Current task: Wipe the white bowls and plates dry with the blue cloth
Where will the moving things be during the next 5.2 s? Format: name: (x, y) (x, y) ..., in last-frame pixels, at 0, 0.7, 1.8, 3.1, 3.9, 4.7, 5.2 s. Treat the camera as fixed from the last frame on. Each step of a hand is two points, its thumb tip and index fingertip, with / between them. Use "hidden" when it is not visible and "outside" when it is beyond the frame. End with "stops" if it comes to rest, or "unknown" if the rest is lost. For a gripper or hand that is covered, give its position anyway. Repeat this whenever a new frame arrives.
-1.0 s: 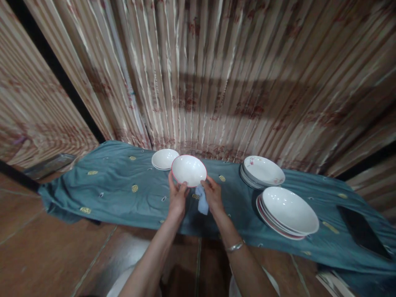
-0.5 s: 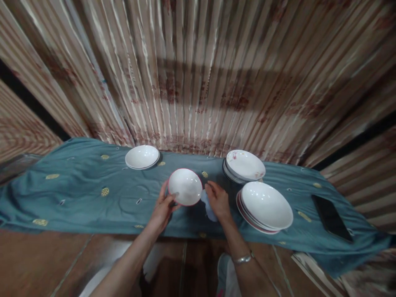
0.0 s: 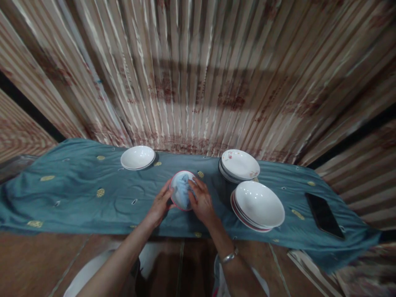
light blue cloth: (183, 189) (189, 175) (189, 185) (192, 188) (169, 186) (187, 194) (186, 183)
left hand: (175, 188)/(173, 179) (169, 186)/(168, 179) (169, 187)/(168, 181) (174, 192)/(174, 182) (167, 191)/(173, 184) (173, 193)/(172, 183) (173, 193)/(173, 183)
right hand: (189, 192)/(187, 181) (186, 188)/(184, 178) (191, 193)/(187, 194) (198, 185)/(195, 178) (173, 193)/(167, 190) (189, 198)/(185, 203) (184, 193)/(179, 184)

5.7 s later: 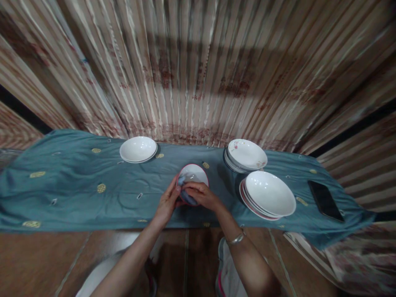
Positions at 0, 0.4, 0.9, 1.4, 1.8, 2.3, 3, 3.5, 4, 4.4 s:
light blue cloth: (184, 189) (191, 197) (197, 175) (196, 171) (183, 175) (186, 192) (196, 176) (183, 174) (192, 200) (194, 174)
right hand: (184, 190)/(179, 192) (190, 195)/(195, 204) (199, 183)/(196, 185) (191, 183)/(189, 172) (184, 184)/(180, 174) (186, 189)/(179, 190) (198, 186)/(192, 183) (183, 184)/(179, 173) (189, 193)/(182, 196) (196, 185)/(191, 176)

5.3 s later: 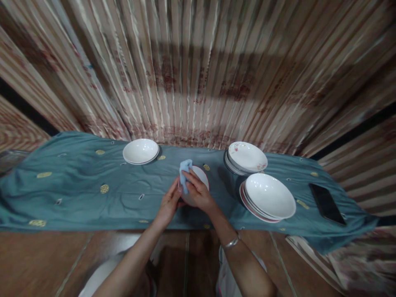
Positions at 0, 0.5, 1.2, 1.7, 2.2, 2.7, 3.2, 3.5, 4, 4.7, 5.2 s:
white bowl with red rim: (194, 185) (194, 186) (194, 186) (194, 185) (194, 185) (194, 184) (193, 186) (194, 186) (192, 185) (188, 182) (185, 184)
light blue cloth: (185, 173) (198, 179) (199, 176) (177, 181) (193, 201) (187, 197) (198, 176) (195, 183) (188, 199) (209, 175) (210, 177)
left hand: (182, 188)/(179, 177) (184, 188)/(181, 177) (184, 188)/(181, 176) (174, 185)/(183, 180) (184, 189)/(180, 177) (183, 188)/(179, 176) (185, 189)/(180, 176) (185, 189)/(180, 176) (181, 185)/(177, 176) (176, 184)/(174, 176) (175, 187)/(163, 178)
right hand: (186, 183)/(181, 172) (204, 179)/(200, 169) (202, 177)/(199, 168) (182, 191)/(174, 190) (195, 198)/(196, 207) (187, 194)/(183, 200) (192, 189)/(187, 179) (195, 194)/(190, 191) (185, 205)/(180, 197) (213, 188)/(206, 180) (211, 185)/(206, 177)

